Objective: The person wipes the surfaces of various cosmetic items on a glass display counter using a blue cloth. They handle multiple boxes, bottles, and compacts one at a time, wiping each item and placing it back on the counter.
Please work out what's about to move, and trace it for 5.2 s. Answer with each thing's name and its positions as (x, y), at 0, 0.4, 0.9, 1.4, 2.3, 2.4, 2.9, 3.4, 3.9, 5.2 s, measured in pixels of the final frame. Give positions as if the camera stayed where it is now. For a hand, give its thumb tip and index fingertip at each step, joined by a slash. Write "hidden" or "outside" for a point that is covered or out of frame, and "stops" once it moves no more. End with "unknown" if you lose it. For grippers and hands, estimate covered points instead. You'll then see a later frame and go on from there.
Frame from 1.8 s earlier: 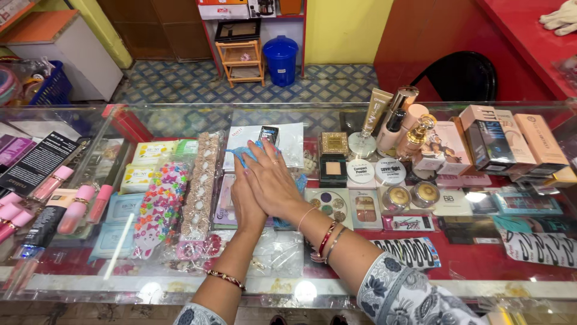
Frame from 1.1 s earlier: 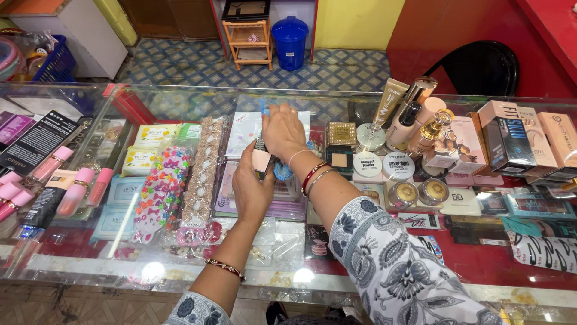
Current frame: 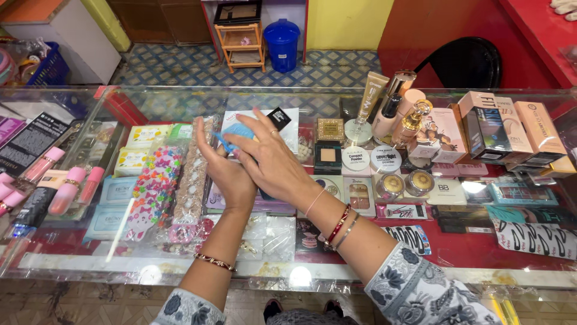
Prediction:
blue cloth with stars: (236, 137) (273, 160) (286, 159) (304, 177) (313, 176) (313, 176) (313, 176) (313, 176) (313, 176) (178, 167)
slim black and pink cosmetic box: (263, 132) (274, 142) (262, 136) (270, 106) (465, 100) (466, 103) (464, 112) (469, 105) (469, 105) hidden
left hand: (243, 144)/(200, 120) (262, 140)/(220, 97) (269, 141)/(227, 95) (277, 120)/(255, 102) (446, 148)/(475, 112) (445, 148)/(479, 114) (452, 155)/(449, 113) (443, 156)/(428, 127) (441, 155)/(429, 126) (126, 167)/(109, 147)
right hand: (239, 155)/(227, 139) (258, 143)/(259, 121) (269, 134)/(268, 112) (320, 147)/(322, 118) (477, 123)/(483, 109) (481, 124)/(475, 115) (463, 136)/(471, 118) (454, 145)/(446, 127) (451, 145)/(448, 124) (203, 180)/(177, 158)

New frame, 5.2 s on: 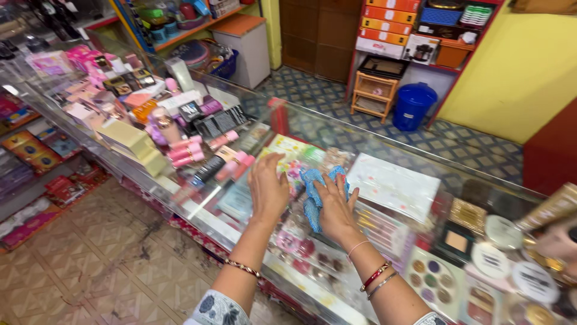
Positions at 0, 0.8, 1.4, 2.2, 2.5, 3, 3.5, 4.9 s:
blue cloth with stars: (316, 191) (281, 154) (281, 155) (383, 187) (371, 164) (354, 160) (346, 172) (359, 147)
beige and black HD foundation box: (222, 122) (239, 121) (248, 111) (354, 181) (353, 183) (342, 186) (350, 168) (339, 173)
left hand: (284, 175)/(282, 155) (236, 126)/(234, 104) (248, 122)/(248, 101) (320, 186)/(339, 167) (359, 214)/(332, 169) (350, 208)/(323, 164) (329, 183)/(318, 152) (347, 197)/(338, 161)
right hand: (330, 212)/(316, 182) (290, 171)/(280, 147) (291, 174)/(280, 150) (399, 194)/(388, 175) (376, 176)/(373, 159) (347, 174)/(348, 157) (333, 197)/(334, 179) (360, 159)/(367, 147)

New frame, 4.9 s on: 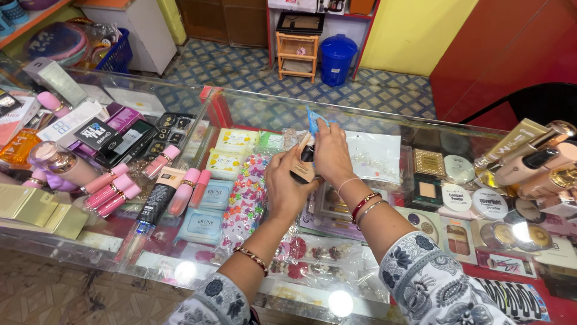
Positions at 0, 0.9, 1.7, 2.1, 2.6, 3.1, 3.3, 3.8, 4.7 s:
blue cloth with stars: (315, 122) (322, 143) (319, 137) (303, 147) (333, 143) (307, 151) (322, 135) (315, 152) (312, 148)
beige and black HD foundation box: (305, 159) (307, 159) (307, 161) (299, 164) (320, 156) (325, 160) (317, 164) (331, 157) (326, 156)
left hand: (322, 182)/(299, 146) (313, 171)/(304, 152) (312, 173)/(304, 156) (306, 171)/(300, 157) (316, 175)/(319, 155) (316, 181)/(287, 133) (327, 185)/(289, 132) (303, 171)/(282, 129) (313, 181)/(283, 131)
right hand: (319, 135)/(321, 119) (323, 133)/(318, 131) (321, 135)/(322, 130) (304, 148)/(304, 141) (339, 137)/(340, 132) (307, 161)/(305, 146) (321, 143)/(322, 130) (301, 174)/(300, 152) (308, 168)/(310, 145)

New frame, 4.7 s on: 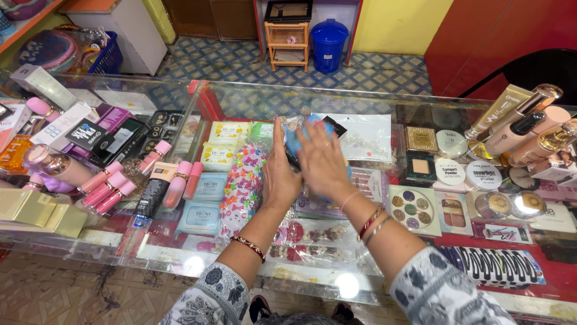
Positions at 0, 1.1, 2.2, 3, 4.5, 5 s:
blue cloth with stars: (302, 134) (317, 124) (324, 146) (296, 131) (320, 111) (320, 105)
beige and black HD foundation box: (316, 140) (306, 151) (306, 152) (308, 138) (304, 120) (302, 122)
left hand: (304, 165)/(271, 117) (317, 170)/(274, 117) (311, 171)/(285, 119) (297, 161)/(296, 149) (309, 131)/(309, 114) (307, 131)/(302, 118)
right hand: (299, 153)/(300, 131) (317, 131)/(319, 117) (318, 121)/(323, 115) (293, 148)/(290, 131) (322, 106)/(320, 97) (320, 111)/(314, 103)

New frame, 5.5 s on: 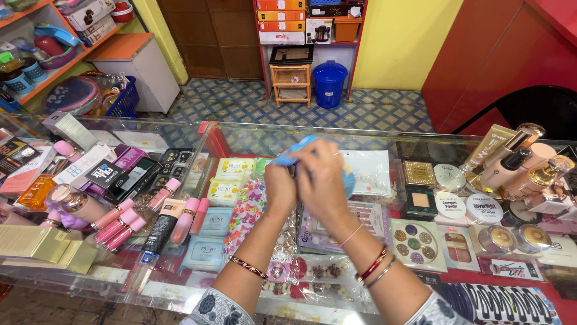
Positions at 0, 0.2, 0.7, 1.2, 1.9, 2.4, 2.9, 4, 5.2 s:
blue cloth with stars: (302, 151) (311, 144) (313, 193) (298, 159) (318, 157) (311, 157) (336, 190) (324, 203) (324, 203)
beige and black HD foundation box: (293, 168) (297, 161) (288, 158) (292, 174) (301, 168) (297, 174) (309, 160) (507, 206) outside
left hand: (301, 158)/(301, 153) (305, 170)/(299, 158) (291, 152)/(279, 145) (307, 181)/(298, 168) (311, 178)/(298, 167) (307, 173)/(299, 159) (311, 158)/(293, 140) (457, 191)/(451, 177) (535, 256)/(547, 232)
right hand: (304, 160)/(295, 154) (310, 152)/(304, 146) (323, 157)/(324, 151) (306, 175)/(292, 148) (324, 174)/(313, 147) (321, 184)/(303, 152) (320, 206)/(338, 162) (495, 236)/(498, 215) (575, 287)/(570, 266)

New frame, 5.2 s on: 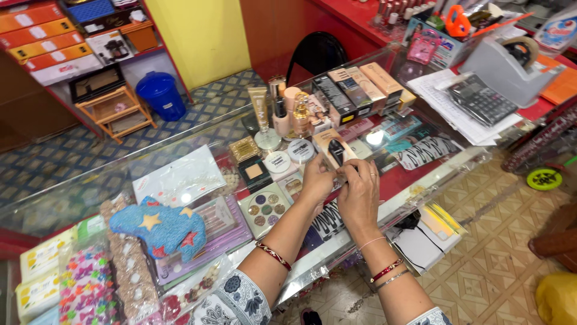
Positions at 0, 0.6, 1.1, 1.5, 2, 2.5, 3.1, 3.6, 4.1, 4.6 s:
blue cloth with stars: (160, 228) (160, 228) (94, 234) outside outside outside outside outside (168, 226) (184, 181)
beige and black HD foundation box: (335, 152) (326, 163) stops
pale gold cosmetic box: outside outside outside outside outside hidden hidden outside (126, 197) (130, 203)
left hand: (335, 172)/(336, 151) (221, 176)/(213, 153) (82, 242)/(63, 217) outside outside outside outside outside (145, 204)/(119, 187) (164, 214)/(102, 204)
right hand: (349, 183)/(340, 171) (222, 198)/(214, 172) (114, 264)/(87, 236) outside outside outside outside outside (160, 234)/(158, 222) (164, 177)/(175, 166)

